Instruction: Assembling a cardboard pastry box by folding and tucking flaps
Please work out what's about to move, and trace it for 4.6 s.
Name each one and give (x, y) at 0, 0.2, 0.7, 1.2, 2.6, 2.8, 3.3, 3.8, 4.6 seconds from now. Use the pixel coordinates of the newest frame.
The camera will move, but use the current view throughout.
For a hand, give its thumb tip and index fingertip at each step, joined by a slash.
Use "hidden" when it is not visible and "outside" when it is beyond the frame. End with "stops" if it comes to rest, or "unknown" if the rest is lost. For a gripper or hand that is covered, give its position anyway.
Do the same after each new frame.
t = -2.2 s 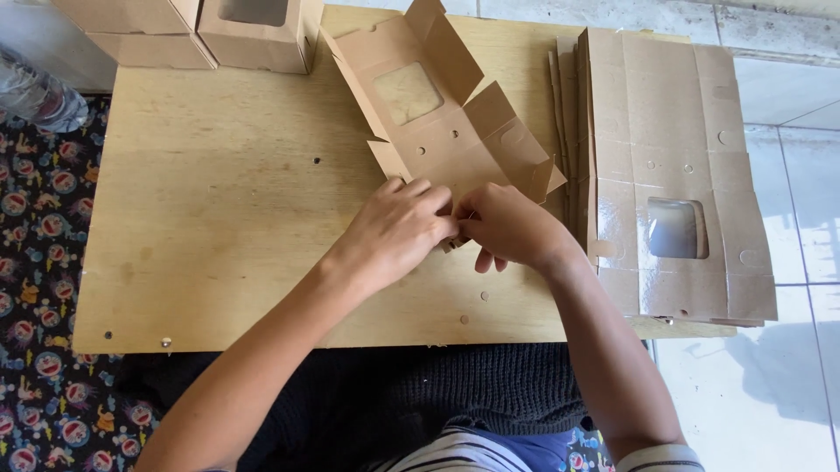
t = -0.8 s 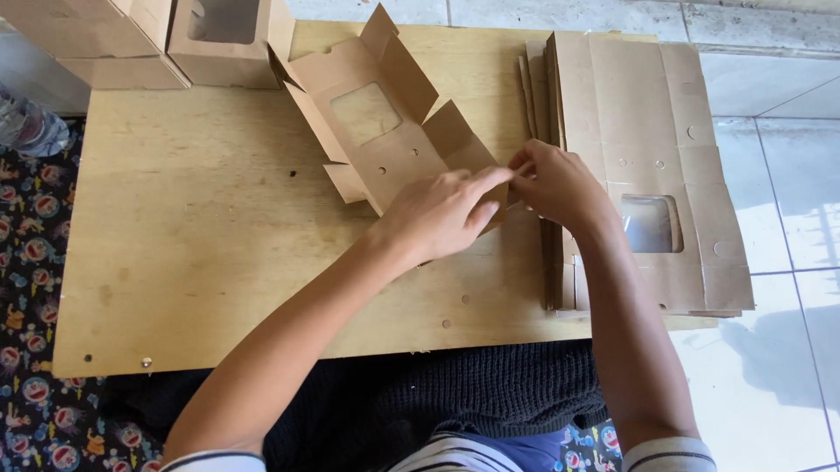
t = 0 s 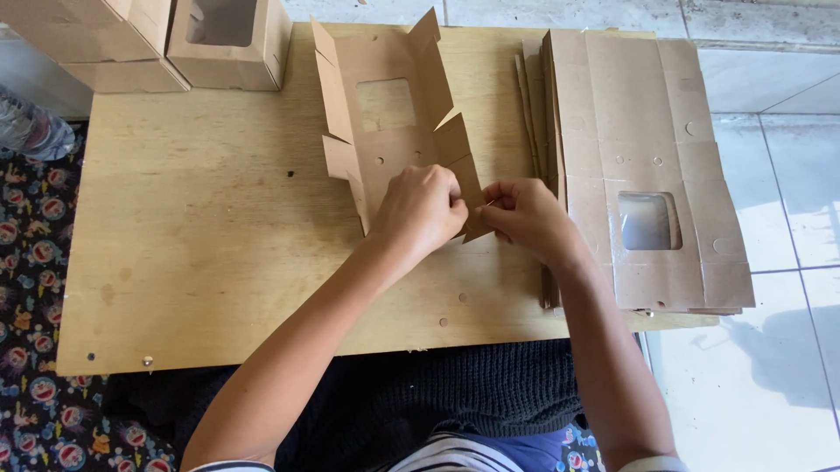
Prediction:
brown cardboard pastry box with window: (396, 149) (389, 144) (388, 141) (391, 143) (404, 135) (405, 135) (410, 133) stops
left hand: (451, 201)/(453, 212) (438, 202)/(445, 205) (439, 228)/(439, 211) (437, 245)/(448, 203) (454, 238)/(455, 190) (455, 237)/(453, 194) (452, 214)/(452, 203) (451, 215)/(452, 209) (444, 226)/(455, 211)
right hand: (480, 215)/(480, 210) (473, 219)/(470, 195) (467, 226)/(476, 188) (460, 221)/(477, 198) (457, 218)/(489, 201) (464, 209)/(496, 198) stops

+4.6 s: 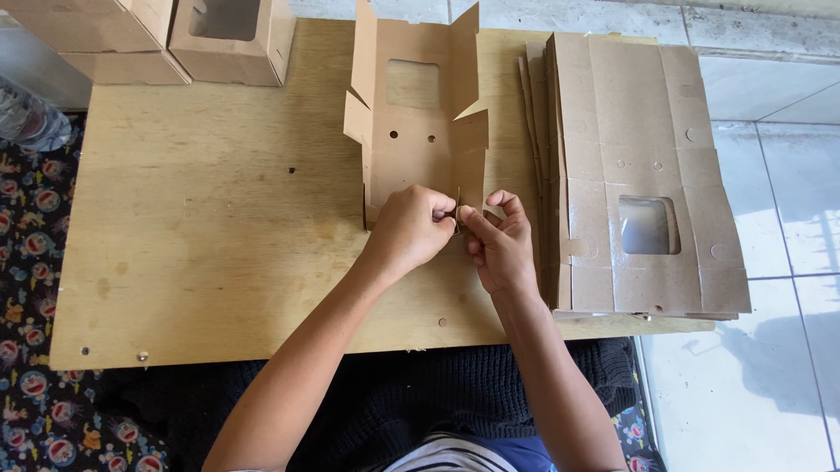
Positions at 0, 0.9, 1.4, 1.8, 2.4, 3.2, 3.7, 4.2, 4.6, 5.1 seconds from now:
brown cardboard pastry box with window: (413, 130) (419, 132) (427, 130) (428, 130) (426, 135) (432, 135) (434, 134) (435, 134) (426, 132) (428, 137)
left hand: (444, 226)/(455, 212) (449, 213)/(459, 203) (449, 214)/(462, 200) (450, 225)/(465, 204) (459, 214)/(461, 204) (452, 218)/(458, 211) (449, 219)/(462, 208) (446, 227)/(467, 209) (452, 218)/(464, 203) (451, 215)/(449, 219)

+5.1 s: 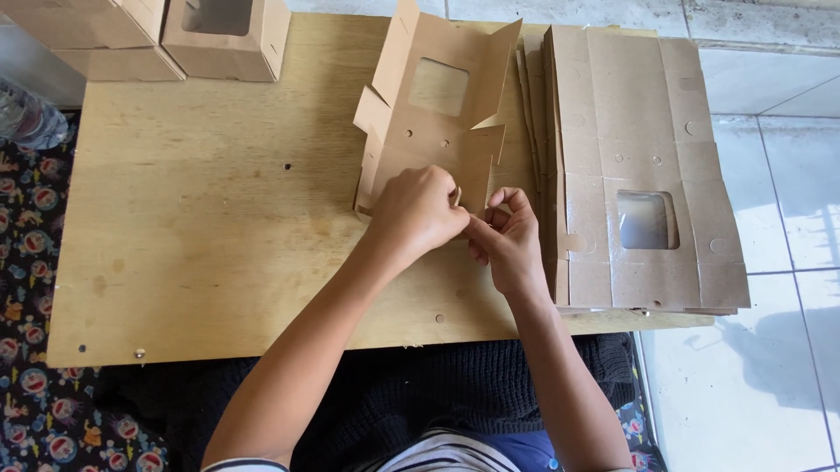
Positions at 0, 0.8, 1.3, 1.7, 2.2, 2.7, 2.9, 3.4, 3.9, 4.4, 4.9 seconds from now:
brown cardboard pastry box with window: (429, 132) (436, 129) (443, 126) (446, 123) (437, 123) (443, 126) (446, 125) (445, 127) (438, 127) (442, 124) (433, 123)
left hand: (452, 212)/(451, 216) (457, 215)/(447, 227) (464, 231)/(470, 219) (462, 233)/(476, 205) (478, 217)/(483, 200) (460, 212)/(470, 201) (454, 209)/(471, 200) (454, 217)/(473, 198) (451, 213)/(466, 198) (459, 217)/(476, 201) (458, 207)/(473, 190)
right hand: (465, 218)/(495, 205) (475, 216)/(501, 202) (480, 210)/(513, 197) (477, 211)/(511, 201) (481, 206)/(514, 202) (468, 212)/(501, 196) (470, 213)/(501, 200) (475, 214)/(505, 199) (474, 213)/(506, 198) (480, 211)/(511, 199) (492, 204)/(496, 196)

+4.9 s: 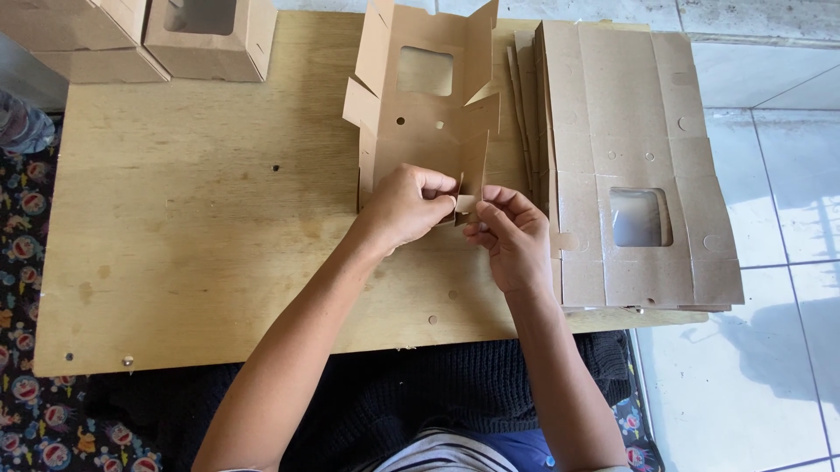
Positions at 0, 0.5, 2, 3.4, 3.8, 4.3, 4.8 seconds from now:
brown cardboard pastry box with window: (421, 122) (423, 126) (416, 127) (411, 147) (413, 146) (423, 143) (428, 152)
left hand: (448, 207)/(464, 189) (447, 209)/(457, 198) (437, 185)/(457, 187) (375, 195)/(358, 200) (363, 161)/(347, 151) (372, 183)/(363, 173) (384, 185)/(377, 182)
right hand: (482, 203)/(487, 194) (474, 207)/(475, 199) (479, 207)/(484, 221) (473, 185)/(492, 170) (345, 122)/(372, 125) (384, 136)/(389, 110) (403, 186)/(412, 160)

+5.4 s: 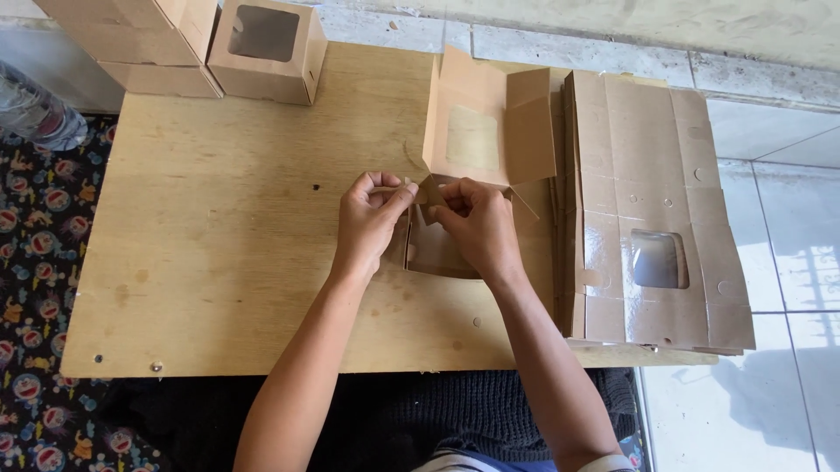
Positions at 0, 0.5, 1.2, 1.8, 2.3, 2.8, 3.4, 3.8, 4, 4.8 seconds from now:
right hand: (435, 215)/(436, 204) (436, 205)/(431, 197) (438, 206)/(434, 183) (433, 209)/(432, 178) (432, 210)/(438, 187) (448, 192)/(438, 189) (441, 182)/(440, 183) (439, 183)/(439, 186) (438, 182)/(437, 187) (440, 193)/(443, 193)

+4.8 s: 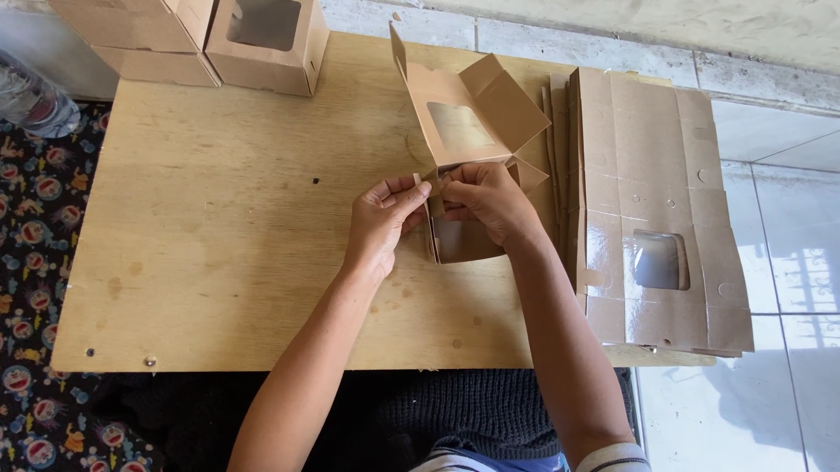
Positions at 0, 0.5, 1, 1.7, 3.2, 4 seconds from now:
brown cardboard pastry box with window: (471, 161) (468, 164) (463, 167) (457, 173) (458, 181) (464, 181)
left hand: (430, 187)/(418, 181) (430, 185)/(422, 182) (409, 195)/(416, 189) (402, 194)/(441, 190) (412, 215)/(415, 217) (520, 178)/(530, 184)
right hand: (443, 193)/(445, 194) (433, 192)/(435, 194) (431, 196)/(433, 198) (436, 197)/(435, 207) (488, 180)/(481, 179) (506, 213)/(512, 226)

